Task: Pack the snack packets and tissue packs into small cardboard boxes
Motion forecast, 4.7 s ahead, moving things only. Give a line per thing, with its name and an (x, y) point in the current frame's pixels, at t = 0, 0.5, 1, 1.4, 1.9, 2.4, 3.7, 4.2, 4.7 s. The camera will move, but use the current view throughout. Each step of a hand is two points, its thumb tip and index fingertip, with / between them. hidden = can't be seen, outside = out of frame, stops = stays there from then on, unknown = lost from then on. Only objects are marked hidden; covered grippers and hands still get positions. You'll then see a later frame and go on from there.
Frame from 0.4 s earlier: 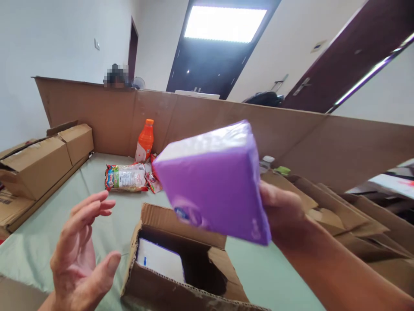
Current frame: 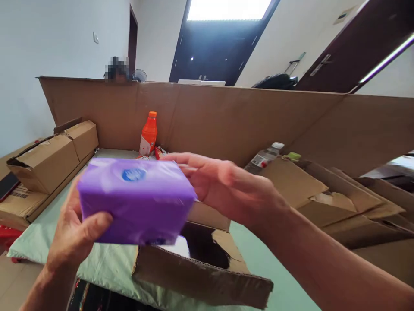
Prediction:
purple tissue pack: (137, 199) (232, 198) (224, 227) (235, 247) (209, 234) (203, 240) (203, 240) hidden hidden
small taped cardboard box: (201, 263) (201, 263) (207, 261) (203, 254) (191, 246) (193, 243) (193, 246) (188, 249) (166, 242)
left hand: (109, 212)/(102, 166) (159, 239)/(125, 176) (161, 247)/(176, 226) (156, 251)/(169, 241) (153, 258)/(168, 258) (141, 258)/(137, 222) (144, 257)/(153, 233) (149, 254)/(158, 223) (137, 281)/(150, 241)
right hand: (211, 173)/(155, 164) (236, 214)/(236, 167) (231, 241)/(215, 199) (236, 257)/(214, 230) (206, 243)/(190, 217) (259, 239)/(245, 227) unknown

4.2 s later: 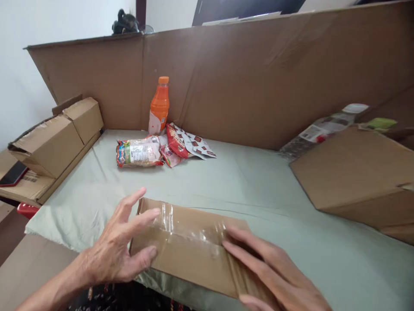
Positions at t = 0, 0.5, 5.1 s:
small taped cardboard box: (194, 246) (162, 239) (94, 134)
plain long cardboard box: (356, 177) (356, 177) (141, 208)
left hand: (148, 246)/(159, 215) (135, 272)/(147, 236) (83, 235)/(99, 236)

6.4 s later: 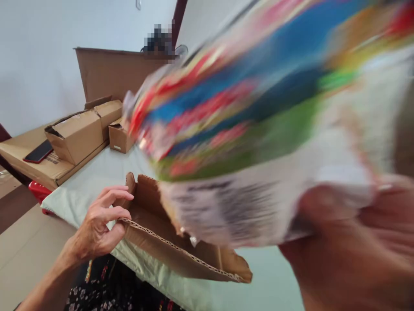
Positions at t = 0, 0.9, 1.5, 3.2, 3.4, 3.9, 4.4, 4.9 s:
colorful clear snack bag: (265, 130) (154, 223) (175, 228) hidden hidden hidden hidden hidden
plain long cardboard box: (178, 238) (180, 232) (184, 224) (171, 215) (151, 195) (98, 156) (108, 143) (108, 143)
left hand: (119, 217)/(132, 226) (126, 221)/(137, 228) (136, 230)/(138, 199) (140, 224)/(150, 198) (124, 215)/(133, 189) (101, 166)/(97, 154) (109, 170)/(104, 150) (192, 254)/(208, 242)
right hand: (279, 205)/(255, 193) (179, 227)/(155, 222) (225, 251)/(208, 243) (199, 240)/(205, 216) (177, 207)/(178, 184) (118, 186)/(118, 175) (119, 201)/(119, 191) (304, 250)/(299, 239)

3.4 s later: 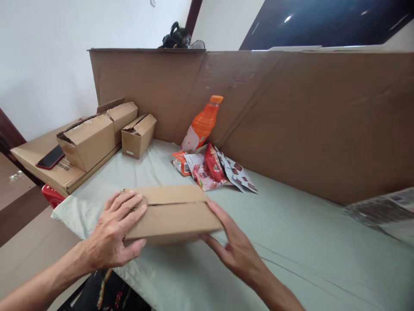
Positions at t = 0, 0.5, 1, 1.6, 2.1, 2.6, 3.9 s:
plain long cardboard box: (171, 214) (110, 164) (112, 151) stops
left hand: (140, 237)/(151, 207) (112, 174)/(108, 161) (122, 180)/(117, 158) (221, 287)/(242, 275) outside (217, 278)/(215, 212) (173, 255)/(182, 196)
right hand: (202, 229)/(205, 201) (130, 195)/(130, 181) (132, 213)/(131, 200) (399, 310)/(389, 291) unknown

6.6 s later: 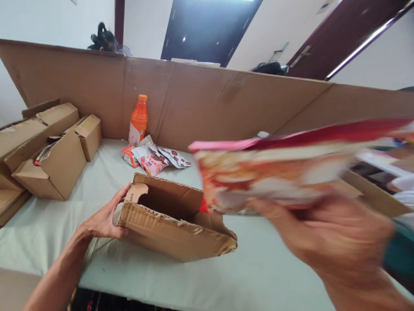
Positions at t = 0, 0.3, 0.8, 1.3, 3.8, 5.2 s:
cardboard box with torn flaps: (175, 220) (177, 226) (178, 223) (180, 225) (189, 235) (176, 230)
red snack packet: (285, 168) (173, 199) (151, 200) (147, 211) (172, 228) (172, 228)
white Super Meat packet: (176, 158) (176, 158) (176, 158) (176, 158) (273, 207) (168, 190)
left hand: (127, 233)/(129, 184) (127, 235)/(131, 186) (128, 237)/(132, 187) (129, 234)/(130, 185) (146, 242)/(147, 234) (141, 243)/(139, 248)
right hand: (249, 194)/(260, 197) (198, 205)/(210, 223) (171, 215)/(175, 223) (175, 228)/(167, 243) (289, 218)/(273, 215) (183, 203)/(178, 210)

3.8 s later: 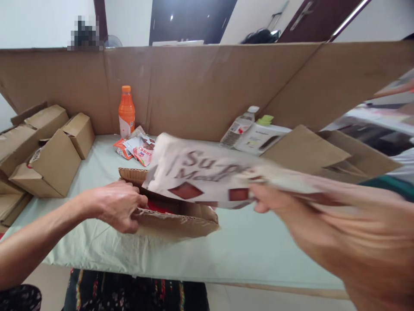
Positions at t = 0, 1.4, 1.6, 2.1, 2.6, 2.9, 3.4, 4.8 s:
cardboard box with torn flaps: (171, 214) (160, 211) (161, 212) (159, 210) (162, 206) (162, 205) (160, 209) (160, 211)
white Super Meat packet: (217, 175) (151, 178) (160, 181) (144, 197) (155, 197) (155, 197) (155, 197) hidden
white Super Meat packet: hidden (185, 170) (185, 170) (185, 170) (185, 170) (203, 178) (257, 131) (136, 194)
left hand: (132, 225)/(136, 218) (129, 226)/(128, 231) (130, 227)/(128, 231) (130, 229)/(128, 230) (125, 228)/(137, 217) (129, 224)/(133, 217) (134, 232)/(128, 222) (136, 231)/(131, 222)
right hand: (241, 184)/(227, 184) (164, 187)/(163, 194) (175, 187)/(174, 199) (163, 203)/(155, 200) (203, 173)/(196, 173) (204, 197)/(196, 188) (254, 160)/(249, 155) (149, 202)/(140, 197)

